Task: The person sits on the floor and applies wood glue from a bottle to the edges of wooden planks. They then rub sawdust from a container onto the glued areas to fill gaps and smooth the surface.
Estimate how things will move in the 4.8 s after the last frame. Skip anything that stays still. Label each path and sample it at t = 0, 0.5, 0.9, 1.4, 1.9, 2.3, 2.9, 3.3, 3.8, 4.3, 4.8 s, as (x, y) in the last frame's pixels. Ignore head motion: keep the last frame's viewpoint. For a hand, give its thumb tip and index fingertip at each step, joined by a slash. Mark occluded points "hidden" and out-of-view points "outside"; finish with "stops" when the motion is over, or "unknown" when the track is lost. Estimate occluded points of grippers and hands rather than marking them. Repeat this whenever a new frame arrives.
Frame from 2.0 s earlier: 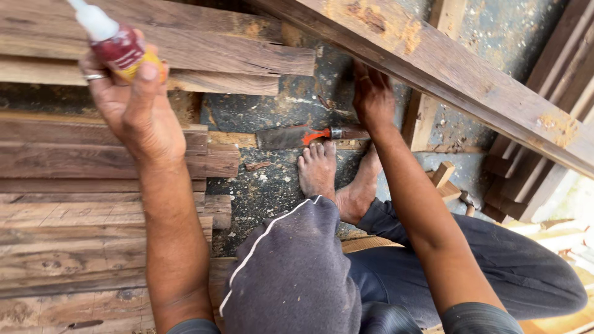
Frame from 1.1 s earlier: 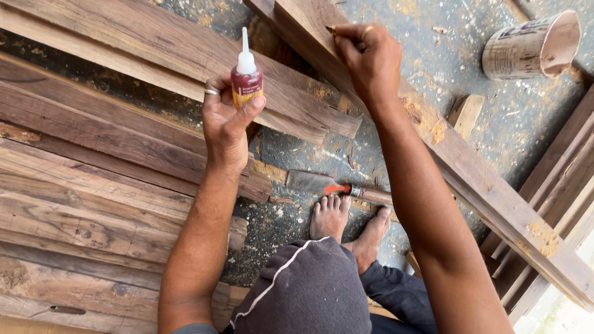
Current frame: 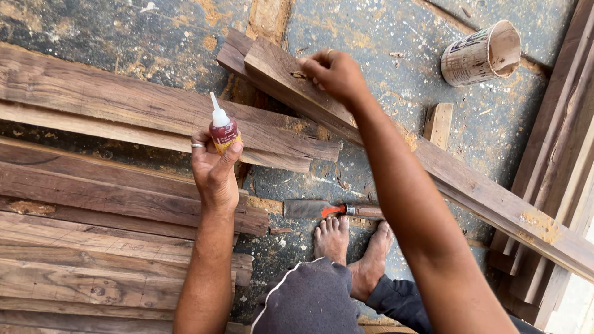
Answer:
maroon and yellow glue bottle with white nozzle: (224, 132) (227, 135) (211, 157) (252, 158) (257, 145) (253, 143) (260, 139) (259, 132) (261, 128) (265, 127) (267, 127)
small wood sliver: hidden hidden hidden hidden hidden hidden hidden (323, 79) (317, 77) (312, 74) (311, 76)
left hand: (236, 146)/(215, 131) (241, 149)/(218, 133) (233, 168)/(203, 150) (253, 163)/(242, 152) (269, 153)/(251, 140) (268, 153)/(244, 138) (277, 149)/(253, 134) (272, 144)/(250, 128) (273, 139)/(251, 125) (278, 139)/(255, 124) (281, 138)/(258, 123)
right hand: (301, 67)/(305, 73) (301, 72)/(305, 72) (325, 116)/(321, 115) (375, 188)/(376, 187) (356, 189)/(361, 188) (347, 181)/(347, 181) (342, 175)/(346, 172) (332, 83)/(332, 82) (314, 75)/(316, 74) (319, 77)/(321, 76) (316, 76)/(322, 73)

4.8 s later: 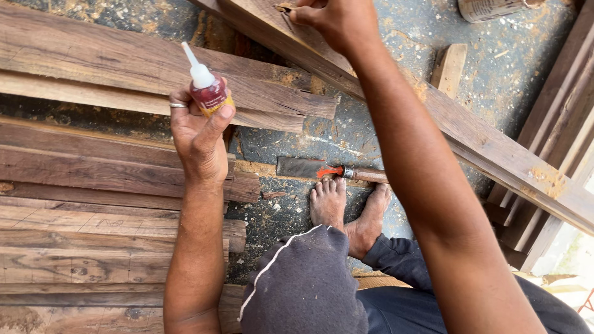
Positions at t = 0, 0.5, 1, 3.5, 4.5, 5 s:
maroon and yellow glue bottle with white nozzle: (210, 94) (214, 94) (213, 94) (205, 96) (208, 126) (225, 127)
white printed tub of sawdust: (497, 8) (497, 8) (497, 8) (497, 8) hidden outside
left hand: (228, 109)/(198, 87) (231, 109)/(202, 86) (229, 110)/(201, 86) (223, 114)/(195, 89) (228, 140)/(200, 118) (240, 136)/(216, 119)
right hand: (292, 14)/(301, 9) (299, 12)/(306, 2) outside/(312, 2) unknown

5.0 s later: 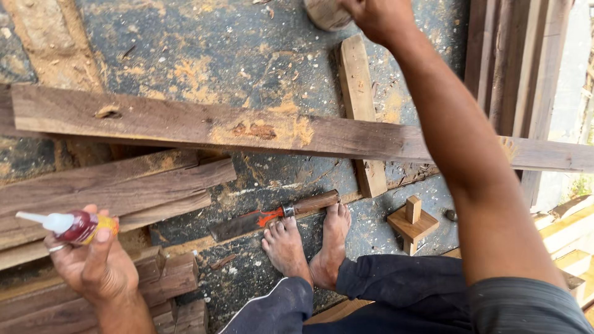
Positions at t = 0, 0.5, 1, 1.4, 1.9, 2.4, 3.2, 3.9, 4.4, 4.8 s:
maroon and yellow glue bottle with white nozzle: (82, 227) (84, 225) (83, 202) (60, 196) (41, 210) (37, 211) (38, 207) (40, 205) (40, 206) (43, 202)
white printed tub of sawdust: (329, 11) (315, 18) (327, 9) (274, 45) stops
left hand: (104, 230)/(69, 222) (110, 228)/(76, 225) (103, 212)/(77, 196) (78, 209)/(57, 187) (60, 225)/(36, 199) (56, 226)/(31, 200) (59, 222)/(35, 197) (63, 221)/(36, 196) (60, 221)/(32, 195) (62, 217)/(38, 193)
right hand: outside/(354, 1) outside outside (196, 33)/(197, 15) (96, 98)/(85, 85) (89, 91)/(72, 85) (96, 78)/(85, 59) (94, 78)/(120, 54) (102, 77)/(114, 55) (89, 65)/(115, 56)

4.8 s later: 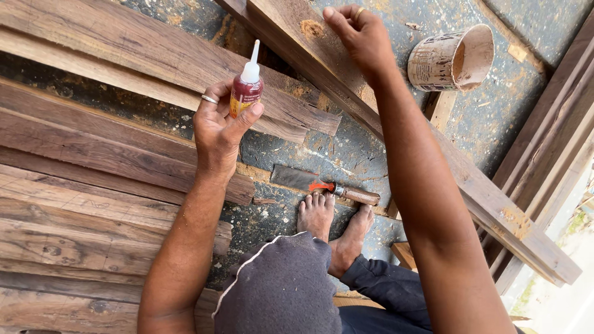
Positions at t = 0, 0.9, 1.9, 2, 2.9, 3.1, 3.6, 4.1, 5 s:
maroon and yellow glue bottle with white nozzle: (246, 91) (248, 93) (248, 85) (248, 88) (246, 88) (245, 85) (268, 47) (274, 34) (277, 34)
left hand: (257, 107)/(241, 84) (260, 111)/(241, 86) (261, 104)/(241, 81) (261, 105)/(242, 81) (262, 104)/(239, 81) (259, 99)/(238, 77) (280, 58)/(257, 44) (286, 42)/(265, 30) (289, 40)/(271, 28)
right hand: (322, 14)/(328, 18) (300, 34)/(312, 5) unknown

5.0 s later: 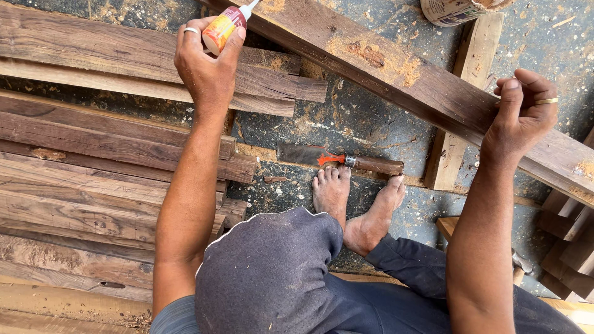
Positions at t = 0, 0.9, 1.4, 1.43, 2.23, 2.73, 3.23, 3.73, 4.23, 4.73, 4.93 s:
maroon and yellow glue bottle with white nozzle: (226, 27) (221, 25) (221, 19) (220, 19) (220, 13) (228, 25) (201, 67) (197, 69) (171, 79) stops
left hand: (240, 29)/(218, 23) (236, 26)/(212, 23) (241, 16)/(217, 13) (241, 16)/(217, 12) (243, 11)/outside (228, 36)/(217, 19) (221, 78)/(201, 57) (209, 79)/(188, 67) (181, 89)/(162, 78) (182, 94)/(161, 81) (183, 95)/(163, 83)
right hand: (513, 84)/(517, 80) (515, 84)/(520, 79) (517, 83)/(520, 80) (517, 82)/(520, 80) (520, 85)/(522, 82) (583, 36)/(571, 35) outside outside (301, 5)/outside (294, 13)/(299, 4) (293, 14)/(296, 4)

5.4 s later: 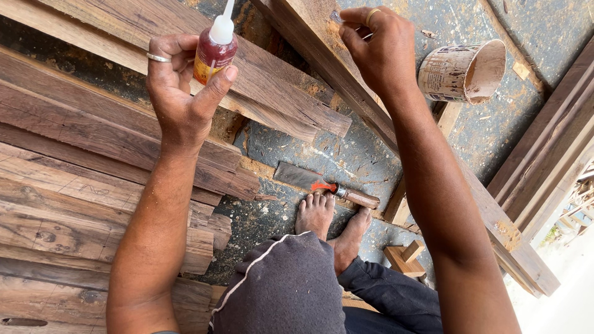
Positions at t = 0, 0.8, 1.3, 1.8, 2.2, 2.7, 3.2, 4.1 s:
maroon and yellow glue bottle with white nozzle: (215, 52) (222, 48) (226, 48) (229, 50) (220, 64) (241, 68) (308, 70) (457, 224)
left hand: (230, 72)/(197, 49) (237, 68)/(204, 45) (240, 69)/(207, 44) (242, 68)/(210, 43) (235, 78)/(204, 55) (256, 87)/(240, 66) (301, 84)/(298, 79) (448, 228)/(454, 208)
right hand: (345, 26)/(348, 17) (313, 57)/(334, 16) (326, 69)/(364, 31) (323, 60)/(356, 23) (297, 114)/(302, 88) (425, 225)/(429, 220) (503, 238)/(505, 242) (452, 236)/(470, 212)

